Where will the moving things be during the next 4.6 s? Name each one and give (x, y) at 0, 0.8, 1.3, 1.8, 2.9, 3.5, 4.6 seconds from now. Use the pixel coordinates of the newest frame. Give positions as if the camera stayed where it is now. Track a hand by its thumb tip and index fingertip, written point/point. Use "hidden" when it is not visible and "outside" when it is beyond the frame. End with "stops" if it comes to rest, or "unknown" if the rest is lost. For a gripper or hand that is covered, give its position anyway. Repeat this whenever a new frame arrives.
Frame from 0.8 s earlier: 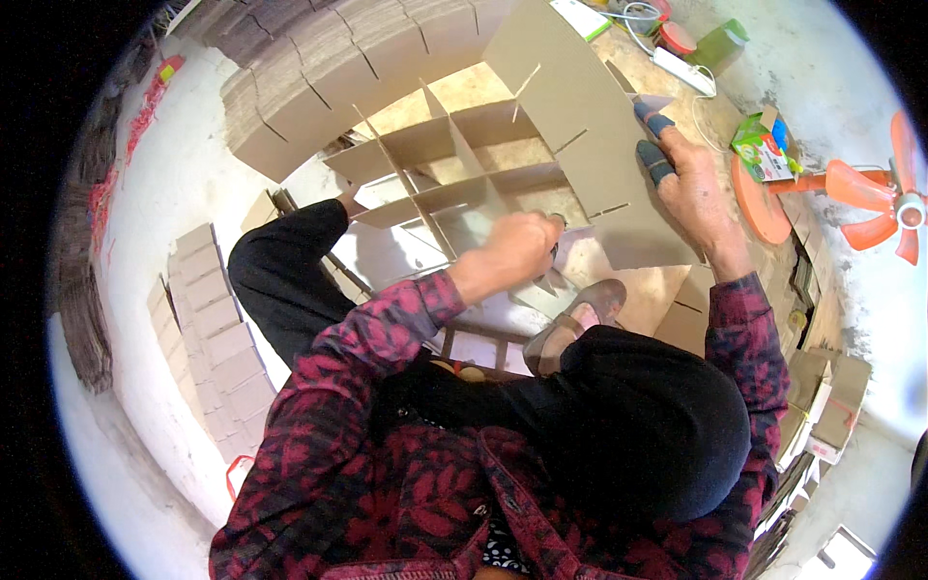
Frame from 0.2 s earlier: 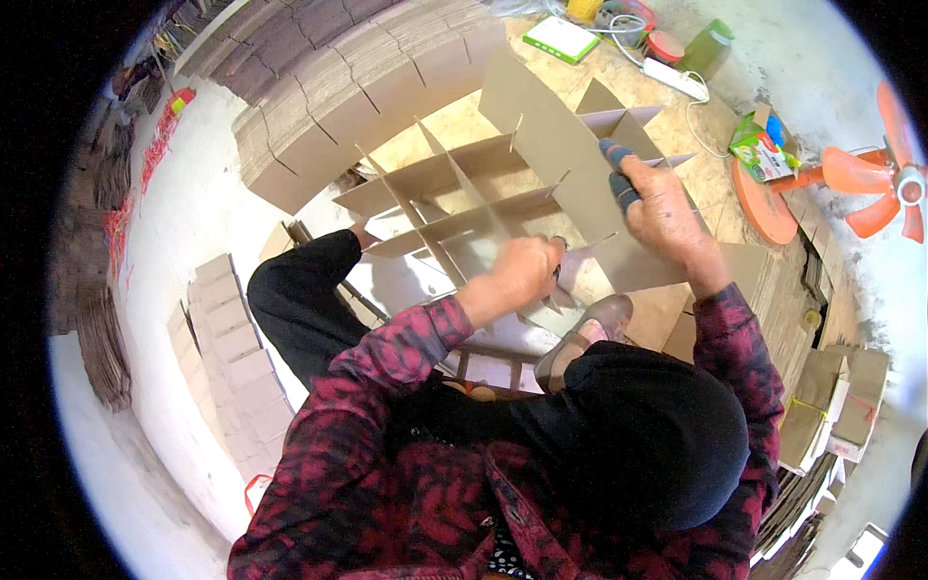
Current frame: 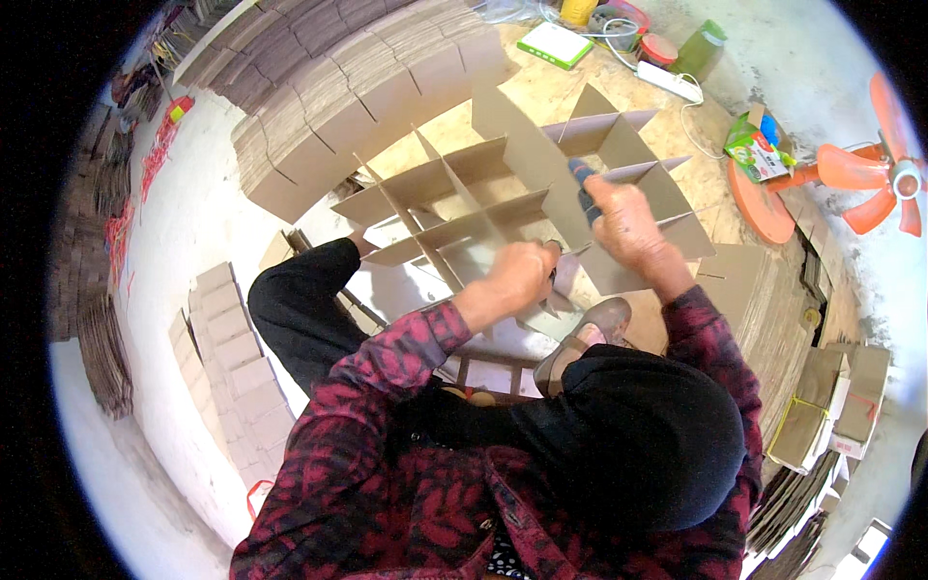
cardboard divider grid: (500, 203) (567, 218) (522, 210) (519, 214) (529, 210) (521, 220) (226, 205)
slotted cardboard strip: hidden (738, 331) (718, 225) (661, 182) (608, 208) hidden hidden
left hand: (541, 277)/(543, 265) (596, 248)/(595, 232) (582, 264)/(583, 257) (588, 269)/(587, 264) (588, 271)/(590, 259) (459, 330)/(473, 306) (213, 333)/(208, 328)
right hand: (597, 213)/(583, 190) (739, 369)/(756, 364) (754, 281)/(767, 258) (712, 203)/(710, 167) (637, 238)/(631, 228) (573, 211)/(565, 177) (642, 276)/(647, 231)

